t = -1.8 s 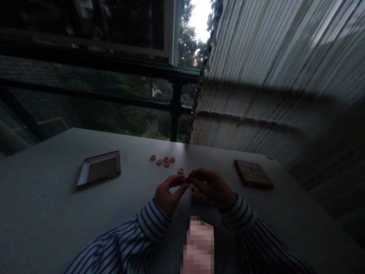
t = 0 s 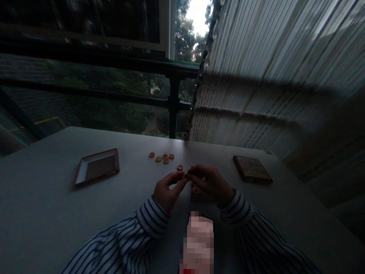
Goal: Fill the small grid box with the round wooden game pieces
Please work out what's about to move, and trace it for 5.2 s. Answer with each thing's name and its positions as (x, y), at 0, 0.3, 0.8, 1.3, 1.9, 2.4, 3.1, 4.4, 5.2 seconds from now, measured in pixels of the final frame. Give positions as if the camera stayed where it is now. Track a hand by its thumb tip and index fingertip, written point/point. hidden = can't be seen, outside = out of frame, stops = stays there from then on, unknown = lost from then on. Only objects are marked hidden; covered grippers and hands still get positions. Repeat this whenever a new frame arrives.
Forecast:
round wooden game piece: (186, 177) (185, 178) (185, 178) (184, 178) (188, 177) (204, 175) (217, 175) stops
left hand: (187, 180)/(186, 175) (187, 180)/(184, 176) (184, 176)/(185, 175) (183, 176)/(184, 175) (188, 180)/(188, 174) (193, 192)/(196, 186) (191, 195)/(195, 189) stops
right hand: (189, 177)/(187, 176) (189, 180)/(186, 179) (189, 181)/(185, 178) (186, 184)/(185, 180) (193, 182)/(191, 178) (207, 181)/(204, 176) (218, 177)/(215, 176) stops

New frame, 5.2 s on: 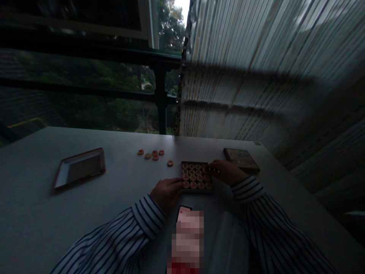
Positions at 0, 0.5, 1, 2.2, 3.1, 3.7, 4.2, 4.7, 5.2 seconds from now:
left hand: (182, 190)/(186, 184) (182, 190)/(186, 184) (182, 189)/(185, 184) (182, 191)/(185, 184) (183, 191)/(185, 185) (183, 190)/(185, 183) (155, 163)/(155, 160) (156, 170)/(157, 167) (156, 183)/(158, 177)
right hand: (207, 172)/(205, 170) (208, 172)/(205, 170) (209, 174)/(207, 171) (209, 178)/(206, 179) (208, 171)/(203, 167) (209, 170)/(203, 167) (207, 166)/(201, 164) (205, 164)/(198, 158) (188, 174)/(182, 169)

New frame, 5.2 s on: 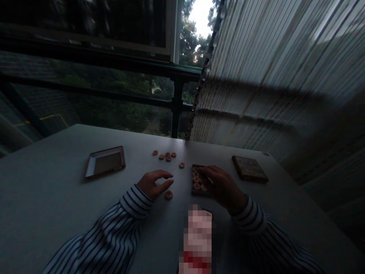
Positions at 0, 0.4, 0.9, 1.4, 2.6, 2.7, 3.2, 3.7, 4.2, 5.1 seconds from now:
round wooden game piece: (169, 195) (169, 195) (169, 195) (168, 194) (170, 188) (171, 188) (175, 188) (178, 188) (179, 188) (183, 185)
left hand: (171, 181)/(172, 177) (172, 186)/(173, 180) (172, 197)/(175, 188) (170, 195)/(174, 189) (173, 193)/(173, 188) (174, 192)/(173, 187) (178, 193)/(178, 187) (181, 194)/(180, 185) (183, 195)/(181, 186) (182, 186)/(183, 185)
right hand: (201, 176)/(195, 171) (189, 185)/(182, 180) (186, 194)/(181, 190) (186, 195)/(182, 192) (186, 194)/(182, 192) (186, 194)/(182, 192) (186, 194)/(183, 192) (185, 191)/(182, 191) (184, 192)/(182, 189) (187, 188)/(183, 186)

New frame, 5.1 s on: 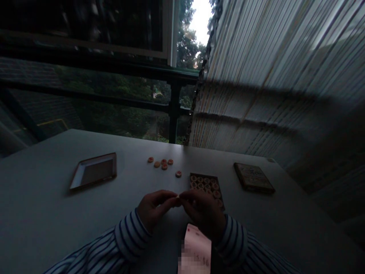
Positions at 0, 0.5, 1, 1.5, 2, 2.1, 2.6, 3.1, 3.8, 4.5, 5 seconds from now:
round wooden game piece: (178, 199) (178, 199) (178, 198) (181, 198) (188, 194) (190, 192) (196, 183) (201, 181) (209, 181) (208, 182) (207, 182)
left hand: (177, 200)/(179, 198) (178, 199)/(178, 197) (177, 197)/(177, 195) (180, 198)/(180, 195) (186, 193)/(187, 191) (189, 190)/(189, 189) (195, 184)/(194, 181) (189, 184)/(188, 183) (189, 188)/(190, 186) stops
right hand: (183, 202)/(178, 200) (182, 204)/(180, 198) (181, 208)/(178, 197) (183, 206)/(181, 200) (189, 200)/(187, 197) (191, 198)/(190, 194) (197, 192)/(196, 186) (203, 186)/(201, 181) (212, 184)/(210, 181) (210, 183)/(209, 181) (209, 184)/(209, 184)

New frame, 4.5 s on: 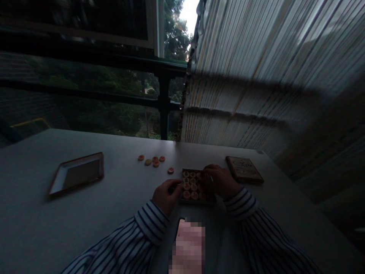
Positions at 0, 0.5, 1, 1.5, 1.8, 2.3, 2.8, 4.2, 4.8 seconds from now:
right hand: (202, 177)/(201, 176) (201, 179)/(201, 179) (202, 181)/(201, 179) (204, 181)/(201, 179) (204, 181)/(201, 180) (204, 181)/(201, 181) (205, 181)/(200, 178) (210, 181)/(208, 179) (210, 181)/(207, 179)

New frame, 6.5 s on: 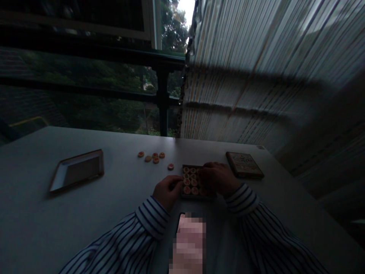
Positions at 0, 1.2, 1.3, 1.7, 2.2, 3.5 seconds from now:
left hand: (182, 183)/(183, 180) (182, 182)/(183, 181) (182, 183)/(183, 181) (179, 180)/(180, 177) (164, 165)/(164, 162) (156, 155)/(158, 156)
right hand: (204, 178)/(198, 173) (203, 179)/(196, 173) (203, 179)/(197, 175) (210, 163)/(203, 156) (209, 162)/(202, 157) (173, 169)/(166, 164)

